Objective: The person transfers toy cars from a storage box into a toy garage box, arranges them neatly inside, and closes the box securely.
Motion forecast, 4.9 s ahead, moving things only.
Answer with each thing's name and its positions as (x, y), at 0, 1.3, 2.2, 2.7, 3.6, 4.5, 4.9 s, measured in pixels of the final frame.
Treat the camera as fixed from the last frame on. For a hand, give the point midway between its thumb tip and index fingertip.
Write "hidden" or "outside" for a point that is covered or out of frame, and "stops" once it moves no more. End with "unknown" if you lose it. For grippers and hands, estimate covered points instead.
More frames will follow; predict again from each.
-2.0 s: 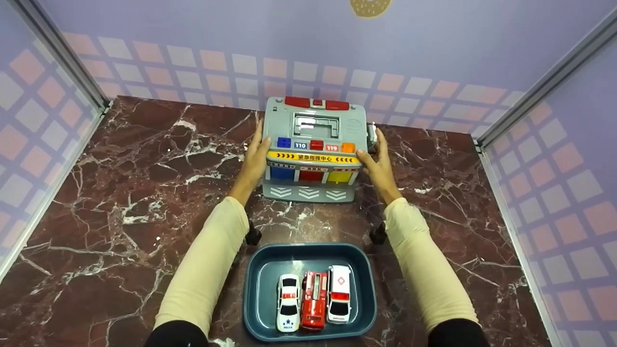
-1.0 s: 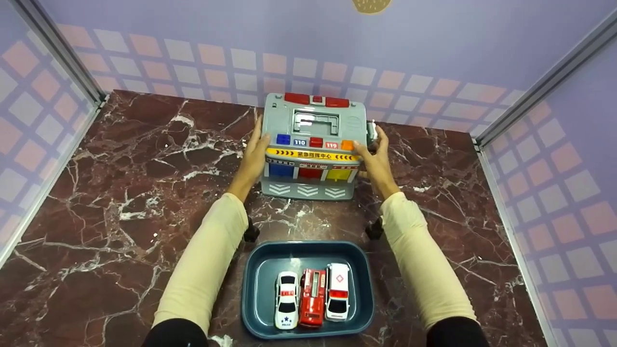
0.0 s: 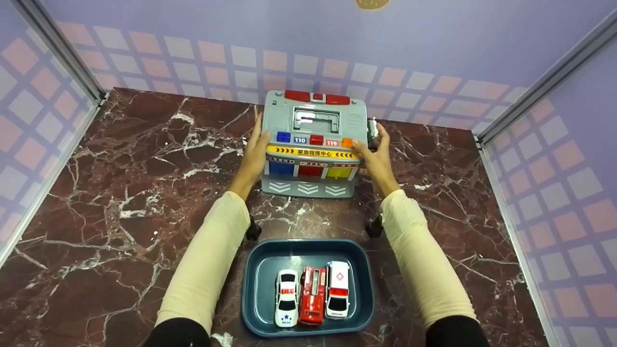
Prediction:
right hand: (363, 128) (362, 129) (362, 128) (362, 128) (361, 131) (360, 143) (360, 147)

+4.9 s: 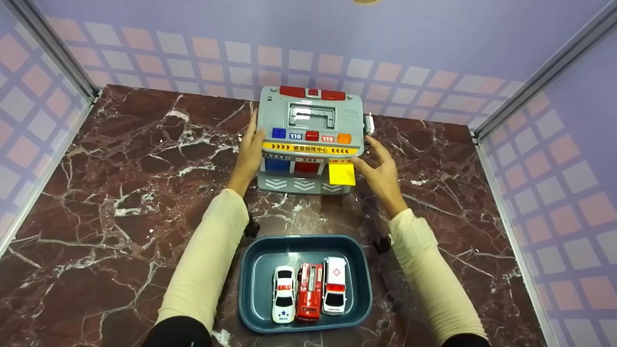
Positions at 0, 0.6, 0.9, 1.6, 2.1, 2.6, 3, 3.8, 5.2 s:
right hand: (356, 143) (356, 150) (355, 156) (352, 171) (352, 185) (352, 198) (350, 211) (349, 228) (333, 258)

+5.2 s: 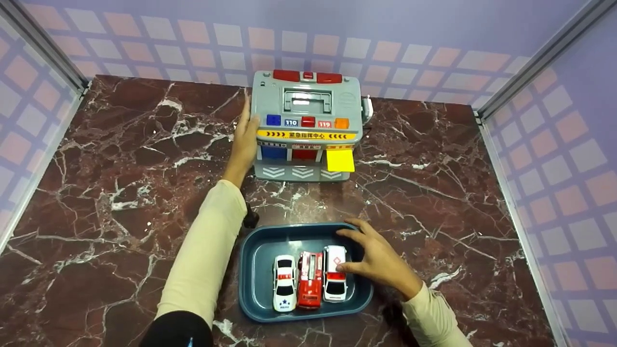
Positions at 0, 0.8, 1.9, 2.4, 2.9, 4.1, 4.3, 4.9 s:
white toy ambulance: (335, 274) (335, 274) (334, 269) (334, 267) (334, 265) (341, 255) (343, 250) (346, 243)
right hand: (333, 246) (333, 253) (334, 256) (337, 259) (336, 259) (343, 243) (345, 236) (349, 227)

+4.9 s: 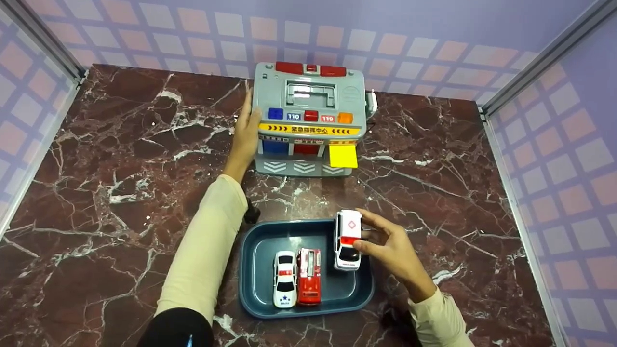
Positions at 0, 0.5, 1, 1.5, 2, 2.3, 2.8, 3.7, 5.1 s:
white toy ambulance: (348, 240) (350, 237) (350, 235) (350, 232) (351, 230) (352, 227) (353, 224) (354, 216) (355, 207)
right hand: (351, 224) (353, 220) (353, 218) (354, 215) (355, 212) (357, 211) (358, 207) (359, 200) (359, 192)

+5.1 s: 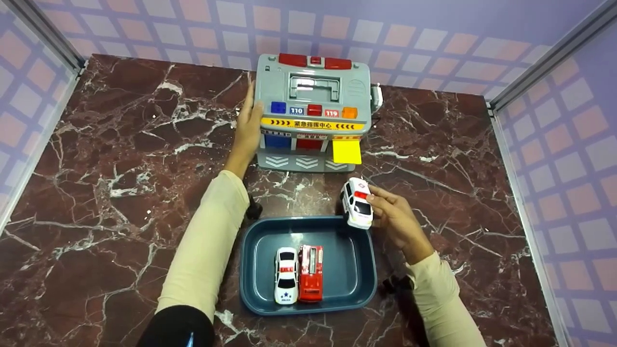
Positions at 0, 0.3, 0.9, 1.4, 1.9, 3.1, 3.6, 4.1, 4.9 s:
white toy ambulance: (358, 203) (356, 201) (353, 196) (351, 193) (350, 191) (346, 186) (345, 184) stops
right hand: (362, 188) (361, 185) (357, 182) (356, 177) (355, 176) (350, 169) (348, 168) stops

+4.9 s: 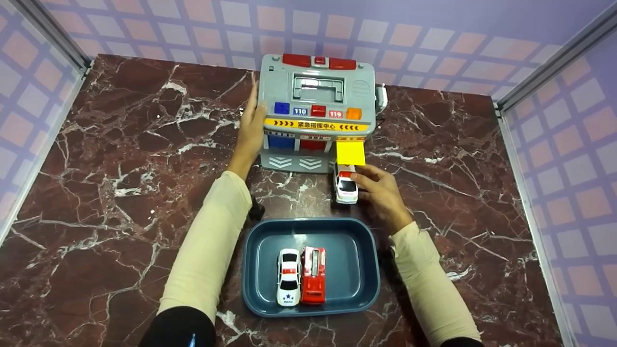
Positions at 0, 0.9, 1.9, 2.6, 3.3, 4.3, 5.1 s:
right hand: (349, 167) (349, 164) (348, 160) (349, 159) (350, 158) stops

